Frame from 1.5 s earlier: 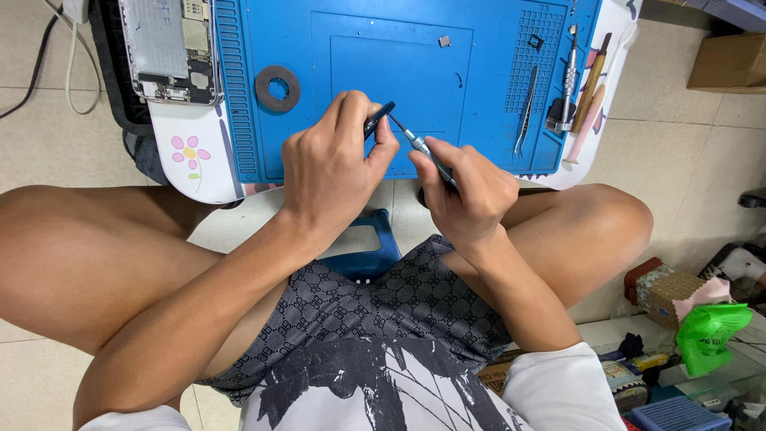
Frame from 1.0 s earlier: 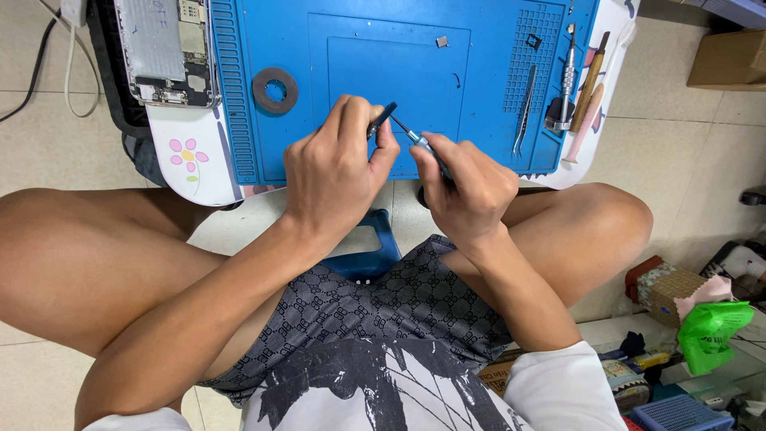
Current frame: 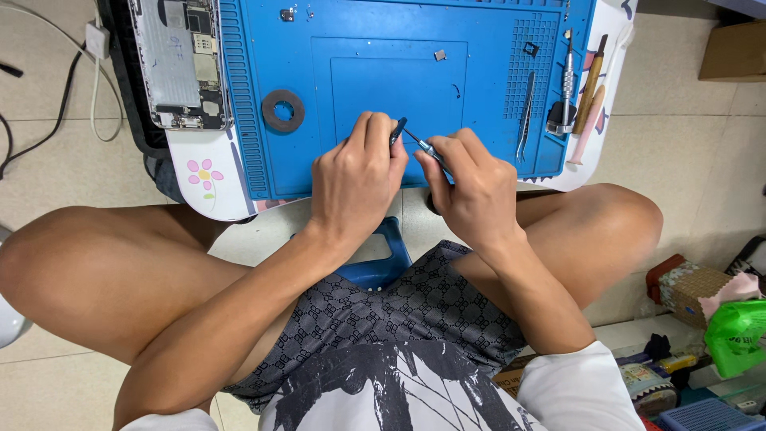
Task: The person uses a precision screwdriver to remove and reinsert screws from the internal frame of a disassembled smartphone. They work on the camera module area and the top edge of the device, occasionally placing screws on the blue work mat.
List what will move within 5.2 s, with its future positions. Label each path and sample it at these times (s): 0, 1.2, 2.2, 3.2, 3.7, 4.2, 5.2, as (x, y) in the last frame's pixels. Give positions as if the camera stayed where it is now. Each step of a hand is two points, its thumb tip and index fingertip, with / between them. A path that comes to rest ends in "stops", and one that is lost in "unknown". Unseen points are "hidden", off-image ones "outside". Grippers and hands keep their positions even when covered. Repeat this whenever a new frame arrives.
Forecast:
opened black smartphone housing: (396, 132) (401, 133) (403, 135) (388, 180) (387, 195) (386, 202) (405, 209)
teal precision screwdriver: (429, 150) (435, 155) (436, 155) (473, 125) (460, 148) (449, 146) (451, 151)
small phone camera module: hidden hidden hidden (415, 131) (419, 142) (413, 142) (414, 164)
left hand: (391, 131)/(392, 136) (395, 135)/(396, 132) (394, 138)/(398, 136) (404, 129)/(405, 133) (408, 143)/(417, 150) (406, 146)/(406, 162) (402, 180)/(399, 159)
right hand: (426, 149)/(430, 146) (428, 152)/(438, 150) (427, 151)/(432, 153) (466, 129)/(448, 134) (429, 148)/(424, 146) (422, 149)/(414, 162) (425, 162)/(437, 181)

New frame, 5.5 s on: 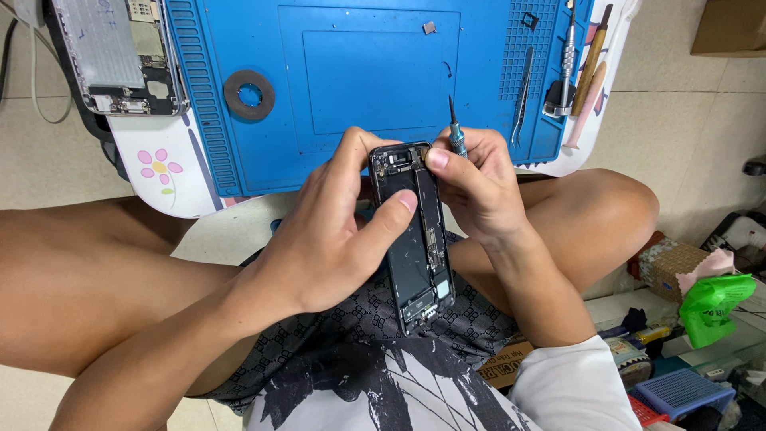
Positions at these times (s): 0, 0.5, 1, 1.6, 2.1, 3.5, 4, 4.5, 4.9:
opened black smartphone housing: (413, 239) (416, 241) (408, 245) (403, 240) (394, 223) (382, 154) (386, 153) (391, 148) (393, 149)
teal precision screwdriver: (457, 138) (463, 139) (471, 146) (462, 142) (459, 140) (468, 72) (470, 79) (458, 97) (455, 99)
small curved black strip: (448, 69) (448, 69) (448, 69) (448, 69) (448, 69) (448, 69) (432, 80) hidden hidden
small phone camera module: (420, 153) (432, 150) (431, 152) (422, 149) (420, 146) (398, 97) (403, 95) (411, 97) (411, 98)
left hand: (408, 194)/(398, 175) (413, 195)/(427, 134) (405, 195)/(426, 140) (397, 188)/(417, 136) (392, 189)/(417, 136) (380, 124)/(394, 83) (385, 119)/(400, 80) (389, 123)/(406, 83) (392, 123)/(408, 85)
right hand: (432, 152)/(443, 172) (447, 150)/(463, 177) (452, 158)/(461, 184) (442, 154)/(461, 182) (437, 149)/(460, 181) (456, 72)/(454, 70) (436, 84)/(439, 93) (421, 99)/(424, 105) (421, 103)/(422, 108)

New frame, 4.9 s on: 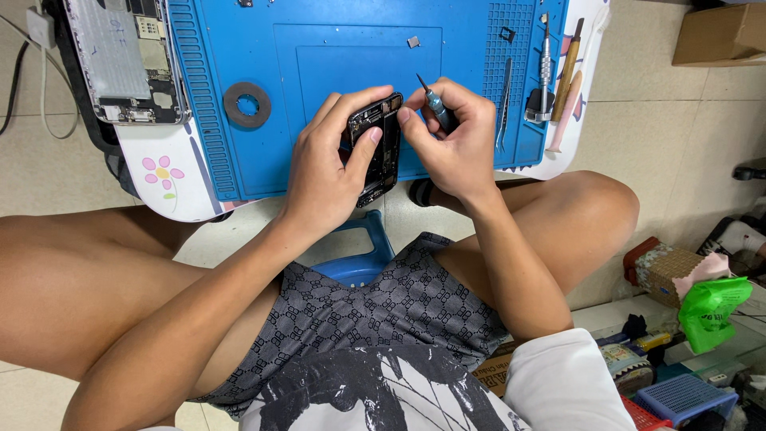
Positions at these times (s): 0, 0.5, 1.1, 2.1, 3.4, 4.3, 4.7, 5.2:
opened black smartphone housing: (378, 151) (380, 151) (388, 142) (394, 183) (384, 183) (379, 171) (379, 170) (374, 155)
small phone camera module: (394, 103) (397, 106) hidden (403, 114) (395, 121) (393, 107) (395, 110) (387, 107)
left hand: (377, 126)/(390, 91) (377, 130)/(393, 93) (386, 140)/(399, 100) (390, 141)/(395, 103) (381, 147)/(392, 106) (380, 137)/(387, 94) (378, 137)/(390, 97) (370, 134)/(384, 94)
right hand: (405, 109)/(406, 113) (409, 108)/(411, 114) (413, 112)/(415, 120) (420, 105)/(420, 131) (406, 114)/(407, 129) (412, 115)/(400, 113) (409, 116)/(401, 115) (411, 105)/(403, 108)

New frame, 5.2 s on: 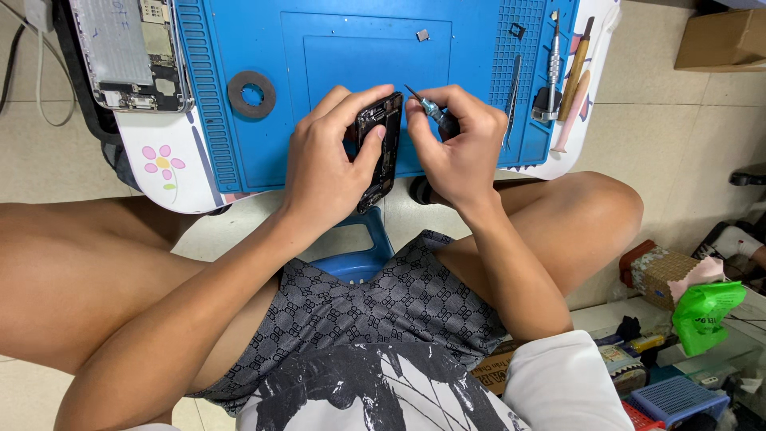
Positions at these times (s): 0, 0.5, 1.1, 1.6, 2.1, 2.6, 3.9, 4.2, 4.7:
opened black smartphone housing: (381, 151) (372, 147) (373, 151) (369, 152) (368, 153) (367, 156) (366, 157) stops
teal precision screwdriver: (432, 110) (458, 83) (426, 113) (420, 120) (394, 123) (394, 114) (387, 137) (390, 130) (383, 132)
left hand: (377, 129)/(393, 88) (382, 116)/(388, 85) (382, 116)/(391, 101) (372, 117)/(388, 100) (370, 113)/(387, 97) (376, 110)/(384, 97) (362, 113)/(381, 97) (365, 113)/(381, 95) (370, 119)/(383, 88)
right hand: (419, 101)/(411, 103) (438, 77)/(435, 65) (396, 116)/(401, 110) (399, 112)/(397, 98) (404, 113)/(389, 109) (393, 119)/(401, 101) (393, 127)/(383, 110) (389, 124)/(386, 110) (395, 127)/(394, 118)

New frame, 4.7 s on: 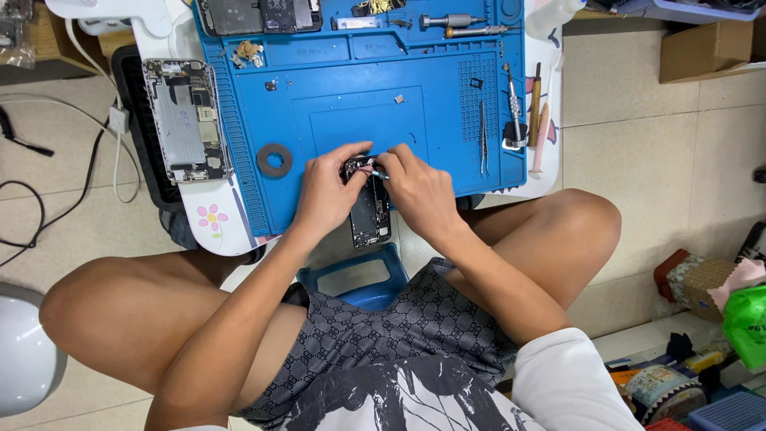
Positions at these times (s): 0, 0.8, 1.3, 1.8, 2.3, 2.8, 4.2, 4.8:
opened black smartphone housing: (367, 201) (370, 200) (365, 190) (374, 188) (385, 191) (401, 206) stops
teal precision screwdriver: (378, 175) (432, 139) (456, 117) (417, 132) (430, 139) (463, 151) (430, 158) (433, 150)
left hand: (366, 166)/(374, 142) (372, 175)/(385, 157) (360, 159)/(361, 135) (364, 156)/(360, 131) (370, 159)/(369, 133) (385, 171)/(387, 146) (391, 174)/(395, 155) (387, 173)/(388, 151)
right hand: (388, 170)/(385, 163) (420, 146)/(419, 135) (458, 127)/(458, 115) (418, 137)/(417, 130) (414, 141)/(412, 143) (444, 150)/(444, 156) (397, 161)/(418, 159) (406, 146)/(413, 148)

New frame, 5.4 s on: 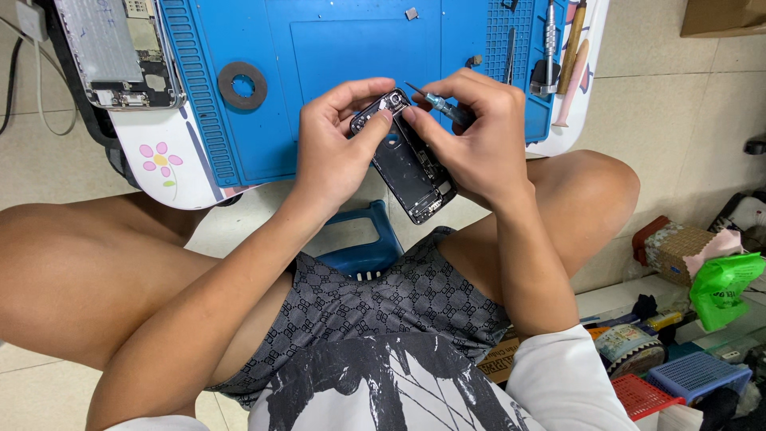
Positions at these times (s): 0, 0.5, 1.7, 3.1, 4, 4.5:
opened black smartphone housing: (405, 158) (401, 156) (406, 157) (388, 162) (397, 173) (398, 172)
teal precision screwdriver: (443, 107) (426, 108) (454, 88) (419, 105) (454, 72) (470, 80)
right hand: (406, 105)/(415, 105) (415, 103)/(423, 102) (427, 84)/(430, 95) (402, 105)/(410, 110) (434, 75)/(438, 92) (451, 80)/(456, 94)

